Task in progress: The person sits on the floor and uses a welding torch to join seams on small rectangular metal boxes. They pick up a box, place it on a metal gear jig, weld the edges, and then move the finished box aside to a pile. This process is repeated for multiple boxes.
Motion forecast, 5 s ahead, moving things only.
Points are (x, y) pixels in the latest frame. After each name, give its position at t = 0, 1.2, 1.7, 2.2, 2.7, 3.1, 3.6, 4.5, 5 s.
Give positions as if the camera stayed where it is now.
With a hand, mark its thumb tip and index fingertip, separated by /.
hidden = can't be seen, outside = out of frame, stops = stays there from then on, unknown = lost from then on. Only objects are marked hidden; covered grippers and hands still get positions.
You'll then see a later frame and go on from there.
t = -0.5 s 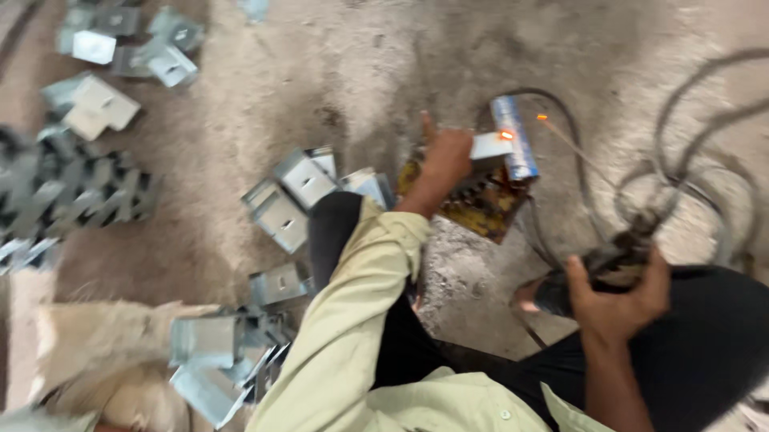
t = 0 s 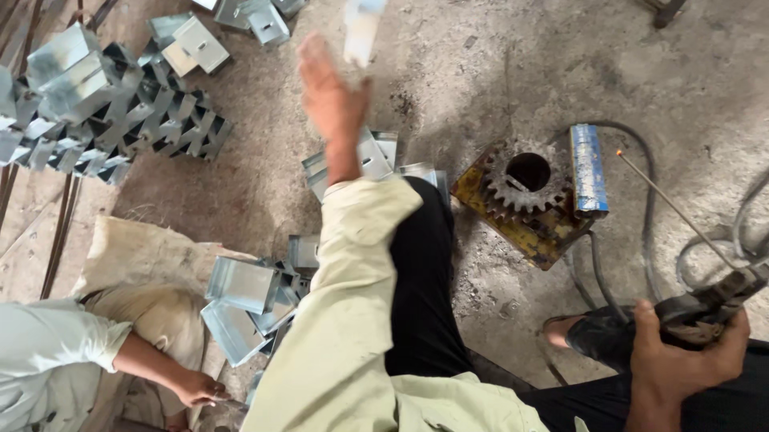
welding electrode holder with rod: (703, 312) (685, 280) (717, 315) outside (718, 322) (709, 314) (714, 317) stops
small rectangular metal box: hidden (358, 275) (373, 161) (574, 167) (566, 167) stops
left hand: (363, 86)/(315, 46) (385, 287)/(376, 278) (359, 165)/(350, 155) (556, 165)/(570, 143) (541, 163)/(550, 149) (537, 158)/(545, 142) (538, 156)/(544, 142) (545, 155)/(555, 129) (541, 159)/(557, 128)
right hand: (642, 310)/(705, 310) (637, 290)/(685, 280) (754, 315)/(697, 291) (707, 307)/outside (661, 319)/(766, 299) (658, 319)/(756, 294) (659, 322)/(759, 298) (668, 325)/outside (663, 324)/(763, 300)

